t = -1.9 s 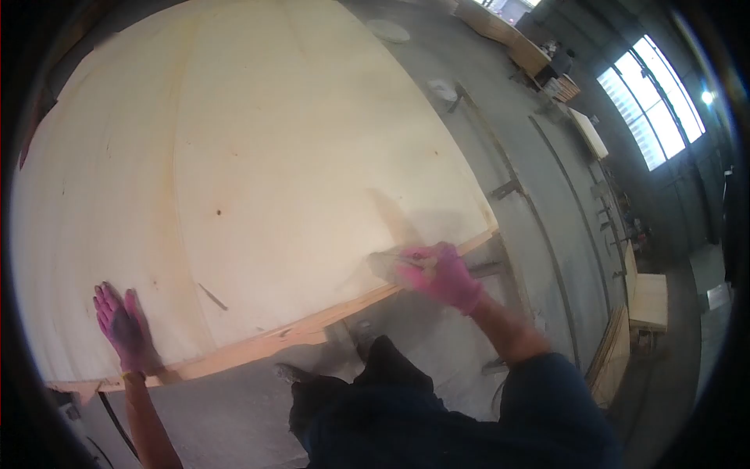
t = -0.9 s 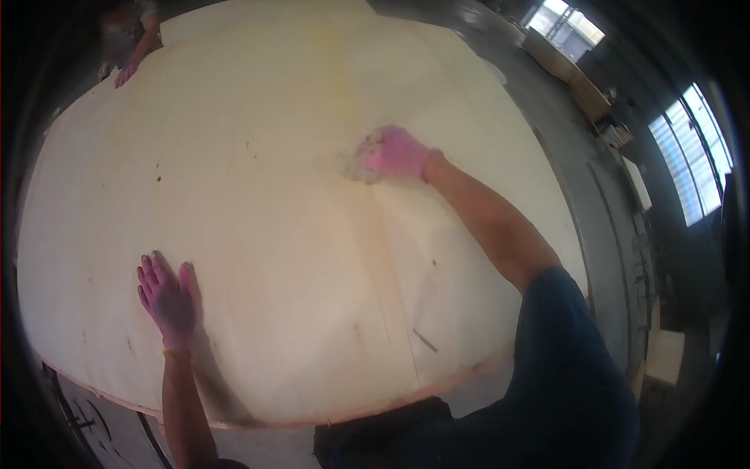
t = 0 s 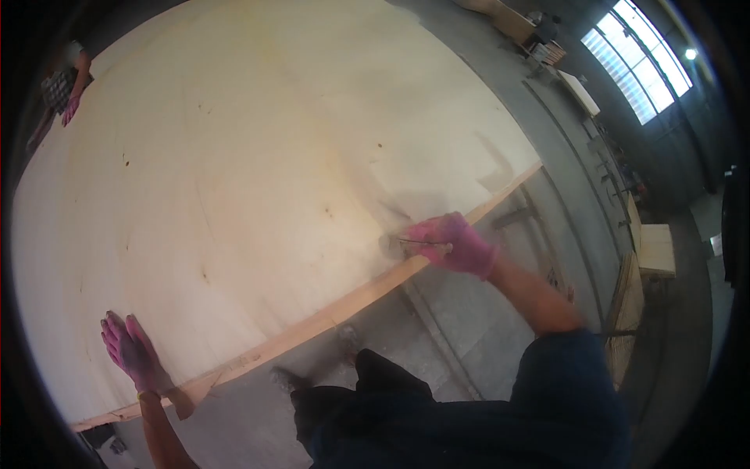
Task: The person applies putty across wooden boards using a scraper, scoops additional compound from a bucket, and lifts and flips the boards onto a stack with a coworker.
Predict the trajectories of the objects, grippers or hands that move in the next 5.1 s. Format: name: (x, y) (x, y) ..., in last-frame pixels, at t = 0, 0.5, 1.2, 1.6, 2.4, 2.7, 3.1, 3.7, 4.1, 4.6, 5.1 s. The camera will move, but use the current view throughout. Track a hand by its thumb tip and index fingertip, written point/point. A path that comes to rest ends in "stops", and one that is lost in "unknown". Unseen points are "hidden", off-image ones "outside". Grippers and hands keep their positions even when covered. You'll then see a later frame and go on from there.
metal putty scraper: (410, 243) (251, 254) (187, 343) (323, 253) (185, 280) (208, 267) (241, 353) (452, 252) (420, 177) (409, 174) (414, 140)
left hand: (126, 324)/(106, 315) (96, 337)/(81, 323) (81, 351)/(68, 343) (82, 351)/(68, 343) (83, 355)/(68, 342) (121, 408)/(120, 392) (219, 415)/(228, 406) (431, 255)/(433, 255) (296, 243)/(288, 236) (304, 232)/(287, 226) (364, 243)/(349, 221)
right hand: (410, 249)/(403, 239) (253, 258)/(252, 243) (195, 351)/(193, 338) (321, 244)/(331, 242) (182, 281)/(194, 268) (206, 266)/(223, 254) (255, 389)/(236, 363) (463, 252)/(447, 251) (430, 184)/(426, 184) (412, 185)/(403, 177) (434, 152)/(423, 149)

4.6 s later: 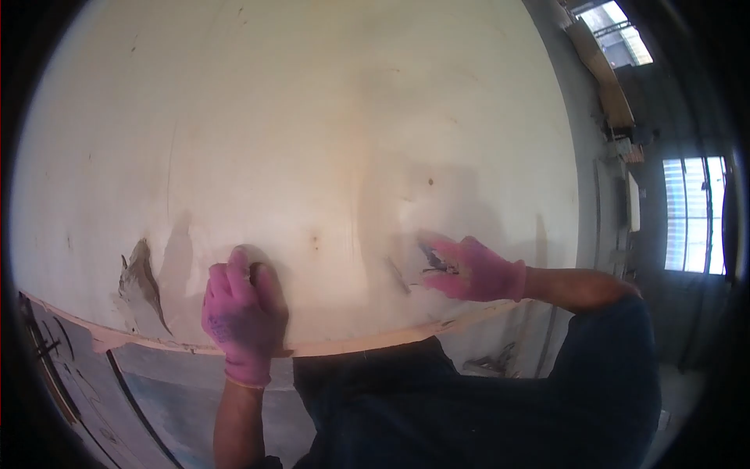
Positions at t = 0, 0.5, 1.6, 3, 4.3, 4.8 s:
metal putty scraper: (434, 258) (468, 240) (150, 284) (340, 331) (88, 347) (157, 354)
left hand: (260, 270)/(243, 251) (326, 320)/(319, 293) (67, 266)/(56, 252) (74, 257)/(62, 245) (33, 227)/(26, 204) unknown
right hand: (427, 278)/(425, 255) (480, 274)/(471, 254) (151, 298)/(151, 277) (345, 346)/(333, 322) (84, 346)/(87, 338) (157, 372)/(164, 351)

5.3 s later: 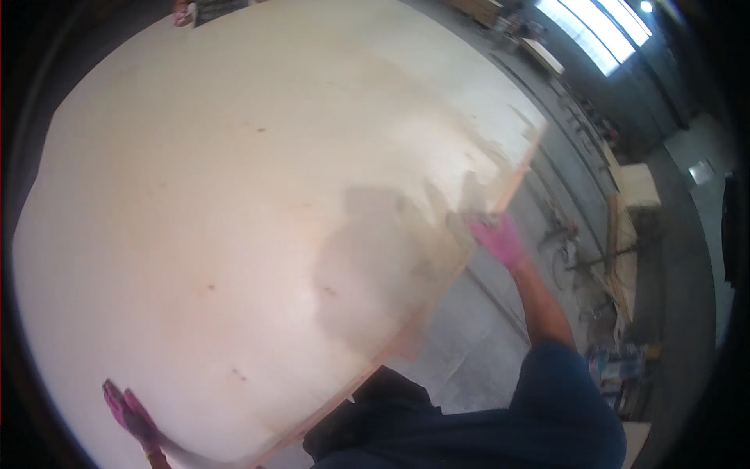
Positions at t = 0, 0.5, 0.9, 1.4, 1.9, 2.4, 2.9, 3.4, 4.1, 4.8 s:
metal putty scraper: (469, 225) (247, 271) (118, 169) (107, 218) (181, 335) outside outside outside hidden hidden
left hand: (124, 393)/(107, 382) (96, 405)/(79, 394) (86, 410)/(73, 404) (89, 408)/(75, 403) unknown
right hand: (471, 225)/(470, 222) (250, 263)/(244, 239) (115, 157)/(115, 159) (104, 226)/(109, 205) (183, 343)/(180, 320) outside/(244, 463) outside outside unknown

